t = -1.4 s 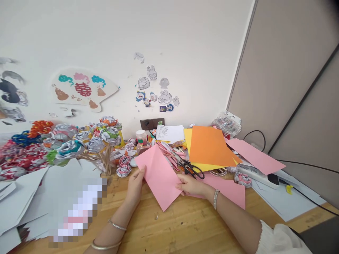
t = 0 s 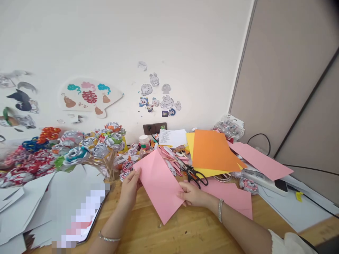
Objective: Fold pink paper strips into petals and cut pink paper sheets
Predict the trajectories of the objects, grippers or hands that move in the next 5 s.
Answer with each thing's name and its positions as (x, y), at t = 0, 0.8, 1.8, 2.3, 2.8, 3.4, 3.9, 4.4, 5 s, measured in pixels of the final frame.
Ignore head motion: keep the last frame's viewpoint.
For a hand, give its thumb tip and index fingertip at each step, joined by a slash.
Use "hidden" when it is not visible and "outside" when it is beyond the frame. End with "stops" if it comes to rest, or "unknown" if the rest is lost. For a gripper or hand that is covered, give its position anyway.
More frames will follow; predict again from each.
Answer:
folded pink paper sheets: (159, 185) (159, 172) (157, 173) (158, 174) (152, 160) (132, 125) (158, 153) (169, 185) (167, 188)
black-handled scissors: (192, 174) (192, 174) (192, 174) (192, 174) (190, 177) (182, 191) (199, 181) stops
left hand: (142, 170)/(145, 173) (159, 177)/(151, 164) (138, 176)/(142, 175) (149, 175)/(148, 175) (142, 161)/(140, 160) (123, 130)/(120, 131) (149, 156)/(146, 154) (158, 172)/(163, 171) (162, 171)/(164, 171)
right hand: (175, 196)/(174, 196) (177, 192)/(171, 186) (183, 178)/(177, 175) (184, 174)/(183, 179) (194, 178)/(191, 174) (190, 206)/(180, 182) (192, 170)/(184, 167) (174, 174)/(171, 171) (174, 178)/(171, 171)

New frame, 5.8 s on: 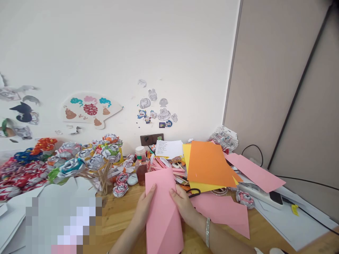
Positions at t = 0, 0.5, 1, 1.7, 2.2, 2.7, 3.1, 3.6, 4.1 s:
folded pink paper sheets: (163, 211) (167, 212) (164, 216) (163, 215) (162, 208) (161, 204) (159, 189) (159, 183) (151, 178)
left hand: (158, 186)/(161, 186) (162, 188)/(165, 191) (165, 193)/(168, 201) (160, 189)/(163, 195) (155, 185)/(158, 191) (156, 185)/(158, 187) (161, 189)/(163, 190) (166, 192)/(167, 205) (162, 188)/(162, 201)
right hand: (171, 189)/(166, 188) (173, 186)/(168, 192) (174, 185)/(175, 196) (170, 189)/(176, 199) (168, 196)/(175, 204) (170, 194)/(175, 201) (173, 187)/(177, 195) (174, 185)/(175, 193) (171, 187)/(174, 195)

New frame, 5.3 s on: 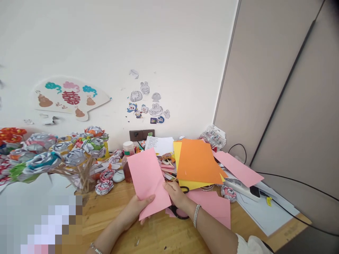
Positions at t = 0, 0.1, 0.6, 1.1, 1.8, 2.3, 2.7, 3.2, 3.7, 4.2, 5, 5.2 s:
folded pink paper sheets: (149, 183) (155, 190) (157, 199) (160, 204) (145, 177) (142, 176) (142, 178) (140, 176) (147, 181) (151, 181) (158, 186) (158, 187)
left hand: (157, 196)/(157, 207) (159, 201)/(160, 207) (158, 217)/(164, 215) (158, 221)/(164, 213) (154, 190)/(152, 200) (153, 188)/(152, 196) (155, 193)/(154, 190) (154, 190)/(150, 186) (158, 196)/(156, 192) (159, 195)/(159, 197) (160, 200)/(161, 202) (160, 205)/(161, 212)
right hand: (164, 182)/(168, 193) (165, 180)/(170, 191) (172, 174)/(175, 184) (179, 167)/(178, 177) (161, 189)/(169, 195) (162, 187)/(169, 195) (163, 188)/(171, 194) (163, 187)/(170, 193) (164, 186)/(173, 192) (165, 184)/(174, 191) (169, 177)/(171, 186) (171, 175)/(175, 184)

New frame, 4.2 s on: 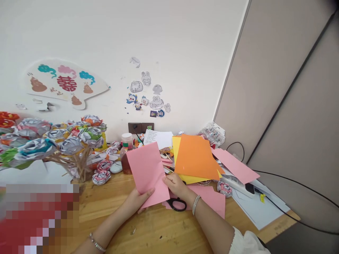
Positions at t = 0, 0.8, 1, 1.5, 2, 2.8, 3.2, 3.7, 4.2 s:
folded pink paper sheets: (148, 174) (155, 179) (155, 180) (156, 195) (153, 196) (150, 171) (149, 168) (144, 164) (146, 161)
left hand: (156, 188)/(156, 190) (157, 192)/(158, 194) (157, 198)/(157, 203) (155, 206)/(158, 211) (141, 184)/(165, 199) (146, 177)/(143, 166) (135, 177)/(139, 176) (137, 177)/(138, 177) (136, 179)/(137, 180)
right hand: (163, 177)/(172, 184) (167, 170)/(169, 180) (169, 169)/(172, 178) (176, 162)/(178, 172) (180, 160)/(170, 164) (162, 173)/(157, 170) (171, 166)/(167, 159) (161, 174)/(165, 179) (162, 174)/(164, 180)

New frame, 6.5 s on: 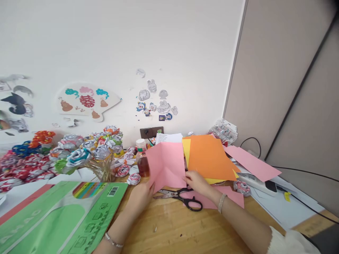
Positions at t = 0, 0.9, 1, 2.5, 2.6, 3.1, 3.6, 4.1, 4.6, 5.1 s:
folded pink paper sheets: (166, 165) (161, 163) (161, 161) (162, 138) (162, 139) (164, 139) stops
black-handled scissors: (179, 195) (179, 195) (179, 193) (177, 179) (177, 178) (178, 178) (179, 178) (181, 177) stops
left hand: (154, 183)/(157, 182) (152, 175)/(153, 172) (152, 173)/(153, 170) (155, 156)/(156, 151) (155, 156)/(157, 152) (157, 156)/(158, 152) (158, 157)/(159, 155) (159, 157)/(159, 155) (160, 158)/(160, 155) (162, 158)/(161, 159)
right hand: (184, 175)/(190, 181) (190, 204)/(190, 193) (190, 203)/(190, 193) (182, 190)/(170, 186) (182, 189)/(171, 185) (181, 194)/(172, 186) (182, 194)/(173, 185) (182, 192)/(173, 184) (184, 191)/(173, 182) (186, 190)/(174, 183)

